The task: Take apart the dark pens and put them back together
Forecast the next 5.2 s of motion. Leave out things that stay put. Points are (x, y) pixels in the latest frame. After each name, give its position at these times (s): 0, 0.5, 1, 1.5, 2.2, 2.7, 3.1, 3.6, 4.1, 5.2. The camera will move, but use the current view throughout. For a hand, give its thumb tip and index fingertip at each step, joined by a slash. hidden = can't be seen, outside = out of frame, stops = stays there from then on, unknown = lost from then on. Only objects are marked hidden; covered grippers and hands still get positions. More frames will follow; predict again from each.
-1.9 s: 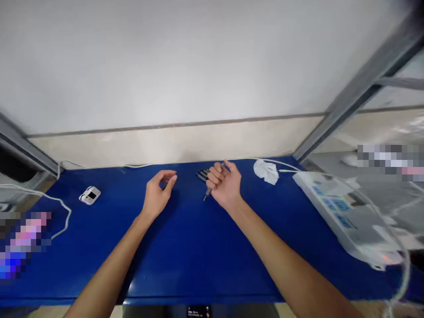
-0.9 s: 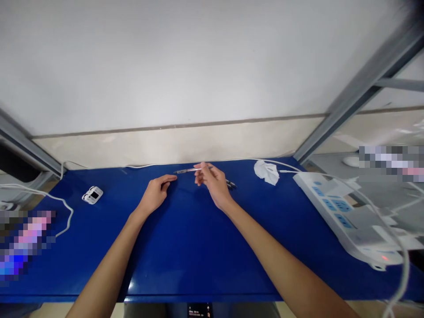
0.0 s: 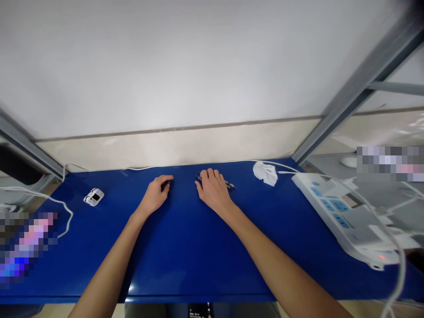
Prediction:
dark pen with red refill: (206, 182) (200, 177) (197, 181) (187, 182) (183, 187) (183, 189) (184, 187) (184, 184) (184, 184) (183, 181)
left hand: (169, 184)/(175, 177) (172, 185)/(175, 180) (168, 183)/(172, 177) (182, 183)/(184, 175) (180, 183)/(179, 188) (178, 183)/(175, 193) (183, 186)/(184, 185) (183, 184)/(185, 180) (183, 184)/(178, 183) (182, 182)/(183, 178)
right hand: (198, 179)/(200, 177) (195, 177)/(192, 173) (191, 181)/(190, 176) (188, 185)/(185, 184) (184, 191)/(187, 191) (182, 193)/(185, 191) (184, 191)/(186, 191) (185, 188)/(184, 188) (182, 190)/(181, 191) (188, 185)/(184, 187)

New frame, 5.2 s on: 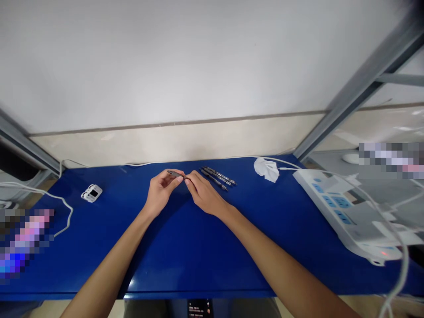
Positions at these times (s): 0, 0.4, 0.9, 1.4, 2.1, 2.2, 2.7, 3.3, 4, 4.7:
dark pen with red refill: (184, 177) (183, 176) (182, 177) (175, 172) (172, 171) (171, 171) (171, 170) (177, 174) (183, 178) (183, 178)
left hand: (182, 177)/(183, 174) (181, 176)/(180, 174) (179, 174)/(178, 173) (169, 167)/(169, 166) (164, 165)/(165, 164) (165, 165)/(166, 164) (162, 164)/(162, 163) (172, 169)/(171, 167) (184, 178)/(181, 175) (184, 178)/(182, 176)
right hand: (188, 181)/(184, 183) (186, 181)/(185, 180) (188, 181)/(190, 183) (190, 180)/(181, 174) (191, 179)/(182, 172) (191, 180)/(182, 172) (189, 179)/(184, 171) (186, 181)/(187, 181) stops

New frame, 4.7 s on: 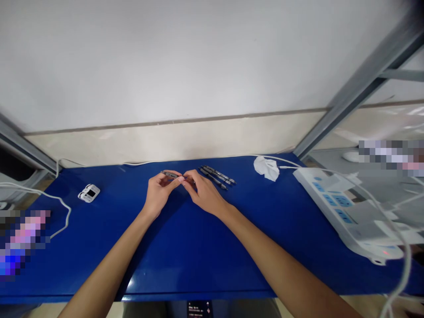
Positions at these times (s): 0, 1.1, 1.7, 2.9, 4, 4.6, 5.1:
dark pen with red refill: (182, 178) (180, 177) (179, 175) (179, 171) (215, 178) stops
left hand: (183, 177)/(181, 175) (181, 176)/(179, 173) (177, 174)/(178, 172) (177, 173)/(177, 169) (167, 168)/(169, 168) stops
right hand: (185, 182)/(185, 181) (184, 182)/(184, 182) (187, 177)/(185, 184) (193, 168)/(192, 171) (224, 153)/(222, 169) (223, 157)/(224, 169) (220, 154)/(218, 164)

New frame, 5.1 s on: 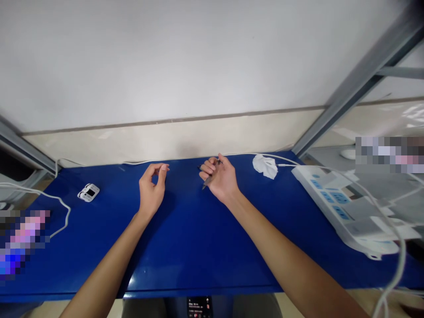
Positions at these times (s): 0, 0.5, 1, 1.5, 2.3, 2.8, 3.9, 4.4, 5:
dark pen with red refill: (211, 176) (190, 177) (175, 192) (166, 194) stops
dark pen with black refill: (216, 174) (216, 174) (216, 174) (216, 174) (203, 172) (196, 170) (195, 174) (186, 178) (180, 179)
left hand: (165, 166)/(168, 167) (169, 173)/(169, 169) (174, 178)/(174, 171) (173, 180)/(176, 173) (170, 177)/(172, 172) (157, 164)/(157, 160) (166, 167)/(166, 163) (176, 171)/(182, 162) (172, 169)/(170, 174)
right hand: (219, 152)/(217, 162) (185, 175)/(181, 171) (174, 205)/(169, 191) (180, 190)/(178, 183) (202, 172)/(203, 170) (194, 169)/(190, 168) (191, 167)/(197, 171) (186, 173)/(185, 179) (181, 178)/(183, 190)

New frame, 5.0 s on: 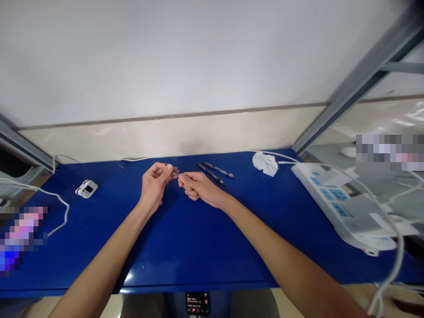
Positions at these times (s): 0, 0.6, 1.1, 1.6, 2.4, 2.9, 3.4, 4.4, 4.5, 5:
dark pen with black refill: (180, 175) (180, 174) (180, 173) (179, 172) (179, 172) (172, 166) (170, 166) (168, 165) (170, 166) (179, 171)
left hand: (171, 166)/(170, 170) (176, 169)/(172, 173) (177, 168)/(175, 168) (176, 168)/(176, 167) (176, 167)/(175, 167) (163, 160)/(165, 162) (158, 159)/(158, 160) (154, 158)/(155, 159) (157, 158)/(158, 160) (176, 167)/(175, 167)
right hand: (181, 174)/(183, 186) (182, 174)/(181, 183) (183, 172)/(185, 181) (184, 175)/(186, 179) (186, 176)/(188, 177) (188, 175)/(178, 167) (190, 173)/(181, 168) (188, 172)/(182, 168) (186, 173)/(182, 169) (185, 175)/(182, 173)

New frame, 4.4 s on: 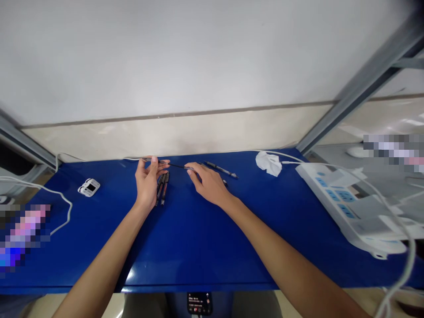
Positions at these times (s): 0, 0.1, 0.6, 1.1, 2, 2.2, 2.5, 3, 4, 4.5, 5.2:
dark pen with black refill: (170, 164) (172, 165) (181, 170) (184, 172) (184, 171) (184, 171) (184, 171) (183, 171) (187, 171) (188, 172) (220, 172)
left hand: (156, 157)/(157, 158) (159, 157)/(160, 159) (178, 166)/(178, 166) (182, 171)/(181, 167) (182, 171)/(179, 164) (181, 171)/(179, 164) (181, 171)/(179, 164) (180, 170)/(177, 163) (188, 176)/(188, 171) (190, 179)/(190, 172) (180, 171)/(181, 166)
right hand: (190, 172)/(184, 167) (188, 173)/(184, 169) (187, 175)/(184, 173) (186, 176)/(186, 175) (188, 174)/(187, 178) (187, 175)/(187, 178) (188, 173)/(188, 179) (186, 174)/(188, 178) (192, 164)/(193, 165) (193, 162)/(200, 168) (234, 147)/(230, 166)

